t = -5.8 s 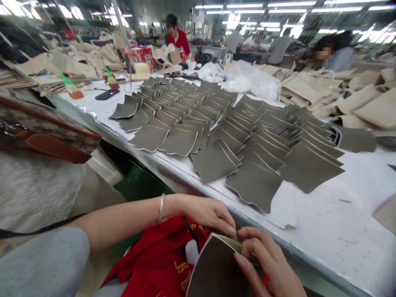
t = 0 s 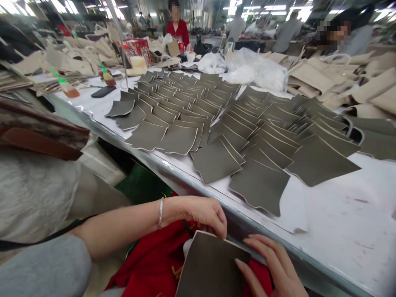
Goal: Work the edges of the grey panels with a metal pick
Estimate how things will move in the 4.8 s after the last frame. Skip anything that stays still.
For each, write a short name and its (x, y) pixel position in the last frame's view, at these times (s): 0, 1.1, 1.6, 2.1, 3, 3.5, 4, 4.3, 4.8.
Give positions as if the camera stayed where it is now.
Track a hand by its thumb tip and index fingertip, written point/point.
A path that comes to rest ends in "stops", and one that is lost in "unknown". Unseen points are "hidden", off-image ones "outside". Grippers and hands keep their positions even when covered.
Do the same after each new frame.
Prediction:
grey panel: (212, 268) (204, 279) (201, 282) (207, 284) (207, 286) (207, 285) (206, 291) (205, 293) outside
left hand: (225, 241)/(223, 239) (223, 252)/(221, 251) (216, 238)/(214, 243) (236, 243)/(228, 254) (210, 251)/(213, 251) (208, 253)/(211, 257) (211, 254)/(215, 260) (219, 265)/(220, 265) (215, 264)/(216, 265)
right hand: (239, 259)/(241, 241) (224, 261)/(228, 253) (217, 275)/(228, 281) unknown

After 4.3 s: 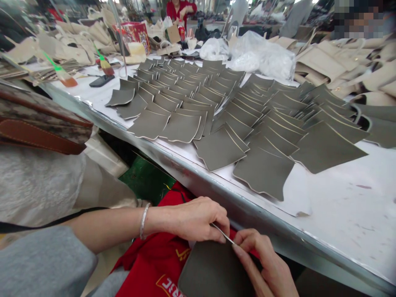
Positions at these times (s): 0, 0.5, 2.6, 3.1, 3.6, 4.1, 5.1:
grey panel: (210, 270) (214, 273) (382, 137) stops
grey panel: (325, 148) (325, 148) (346, 127) (286, 185) (215, 248) (206, 259) (208, 267)
right hand: (237, 247)/(242, 259) (235, 253)/(237, 258) (355, 146)/(356, 159) unknown

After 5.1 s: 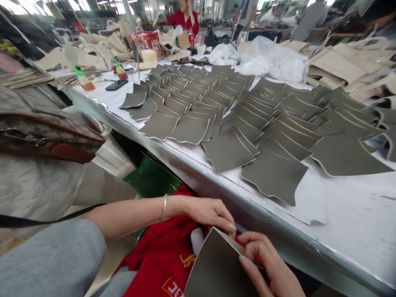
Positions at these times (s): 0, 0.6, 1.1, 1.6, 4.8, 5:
grey panel: (217, 267) (213, 269) (211, 274) (215, 279) outside outside
grey panel: (346, 155) (346, 155) (346, 155) (346, 155) (228, 256) (226, 258)
left hand: (239, 233)/(231, 241) (216, 246)/(216, 246) (224, 254)/(223, 251) (227, 253)/(228, 258) (241, 228)/(241, 227) (242, 230)/(242, 229)

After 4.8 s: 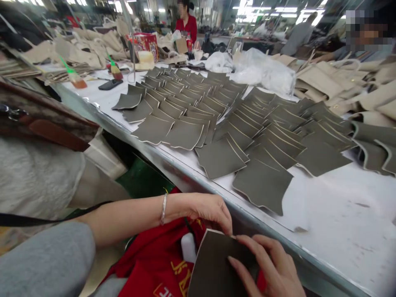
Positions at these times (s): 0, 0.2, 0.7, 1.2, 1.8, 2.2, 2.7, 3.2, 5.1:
grey panel: (217, 266) (215, 269) (206, 278) (206, 279) (204, 281) (205, 283) (204, 280) (203, 287) (211, 278)
left hand: (230, 238)/(230, 236) (231, 240)/(231, 238) (221, 250)/(218, 251) (220, 248)/(218, 249) (217, 245)/(214, 246) (222, 246)/(220, 248) (211, 248)/(213, 249) (219, 260)/(219, 258) (237, 263)/(232, 268)
right hand: (236, 258)/(239, 239) (234, 254)/(236, 239) (226, 255)/(228, 255) (224, 253)/(227, 256) (218, 252)/(222, 257) unknown

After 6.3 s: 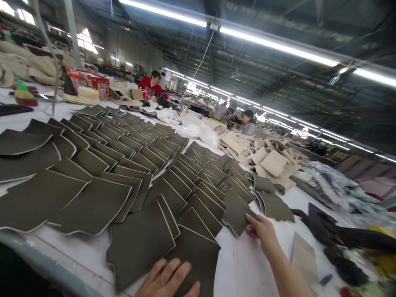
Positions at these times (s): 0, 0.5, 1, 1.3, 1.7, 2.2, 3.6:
grey panel: (238, 214) outside hidden hidden hidden hidden hidden

